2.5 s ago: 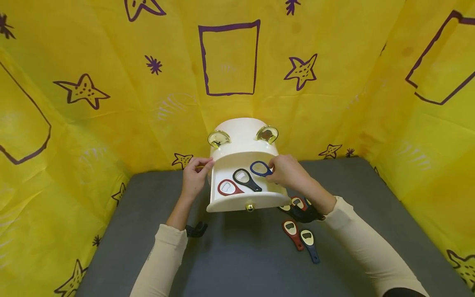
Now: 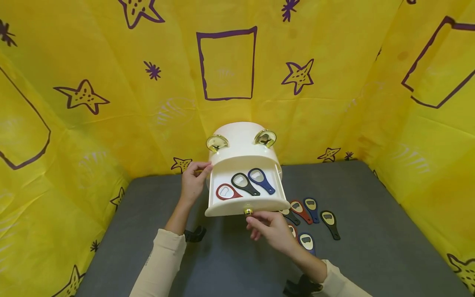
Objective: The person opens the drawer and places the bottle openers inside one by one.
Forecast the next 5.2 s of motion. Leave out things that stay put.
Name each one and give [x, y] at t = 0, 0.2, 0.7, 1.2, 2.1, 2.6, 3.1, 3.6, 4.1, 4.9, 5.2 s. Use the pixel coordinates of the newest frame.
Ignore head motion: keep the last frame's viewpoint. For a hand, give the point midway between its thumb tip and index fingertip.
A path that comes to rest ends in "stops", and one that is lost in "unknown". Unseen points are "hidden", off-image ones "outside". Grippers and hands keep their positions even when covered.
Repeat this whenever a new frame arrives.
white arch-front drawer with gold knob: [246, 195] [246, 194] [244, 183] [244, 171] stops
white rectangular drawer with gold knob: hidden hidden hidden [241, 188] [241, 188] [244, 187] [244, 188] [246, 190] [247, 198] [248, 207] [248, 207]
right hand: [244, 223] [242, 221] [239, 204] [239, 185] [245, 188] [242, 191] [241, 194] [243, 203] [244, 216] [245, 234] [246, 235]

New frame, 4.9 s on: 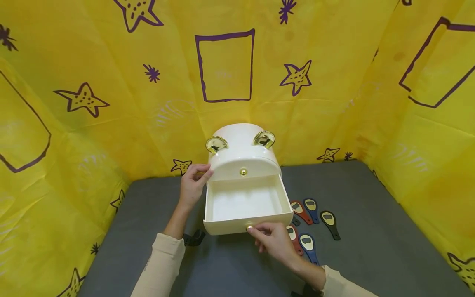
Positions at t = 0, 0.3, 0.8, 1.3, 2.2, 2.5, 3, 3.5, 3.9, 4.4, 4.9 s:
black bottle opener: [330, 224] [330, 224] [330, 224] [330, 224] [330, 222] [329, 221] [328, 221] [329, 221] [329, 219] [333, 217] [329, 209]
right hand: [245, 235] [245, 235] [277, 225] [312, 196] [332, 231] [332, 231] [333, 228] [333, 227] [334, 226] [337, 224] [332, 215]

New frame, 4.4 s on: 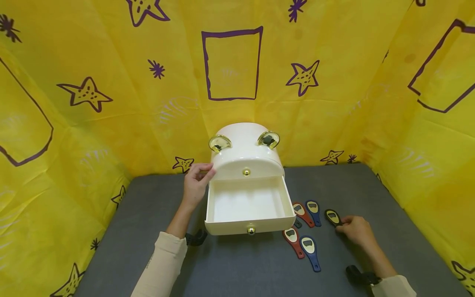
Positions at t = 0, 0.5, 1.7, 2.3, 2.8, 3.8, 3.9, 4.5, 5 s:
black bottle opener: [335, 220] [333, 211] [315, 178] [290, 172] [253, 183] [230, 208] stops
right hand: [339, 227] [335, 218] [317, 183] [293, 179] [257, 191] [236, 213] [235, 211] [243, 192] [286, 180]

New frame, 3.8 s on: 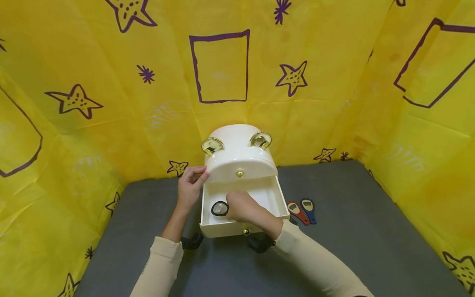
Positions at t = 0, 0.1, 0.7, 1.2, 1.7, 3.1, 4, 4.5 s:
right hand: [230, 214] [229, 213] [236, 193] [279, 180] [294, 188] [301, 221] stops

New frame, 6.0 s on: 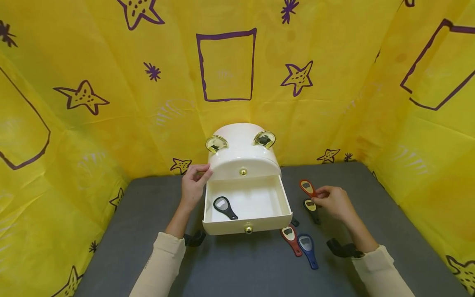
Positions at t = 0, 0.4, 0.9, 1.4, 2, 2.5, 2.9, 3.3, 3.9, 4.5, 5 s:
red bottle opener: [310, 191] [312, 181] [310, 170] [301, 165] [280, 172] [257, 185] [248, 188] [245, 191] [244, 202] stops
right hand: [313, 199] [315, 189] [314, 180] [305, 174] [286, 182] [263, 194] [254, 198] [248, 200] [250, 208] [251, 193] [288, 179]

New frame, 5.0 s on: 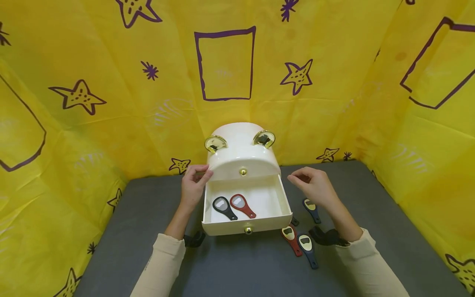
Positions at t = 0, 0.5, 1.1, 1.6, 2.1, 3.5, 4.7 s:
blue bottle opener: [312, 210] [312, 210] [311, 208] [312, 208] [311, 208] [307, 208] [310, 189]
right hand: [288, 180] [300, 186] [310, 207] [314, 216] [314, 218] [311, 216] [313, 196]

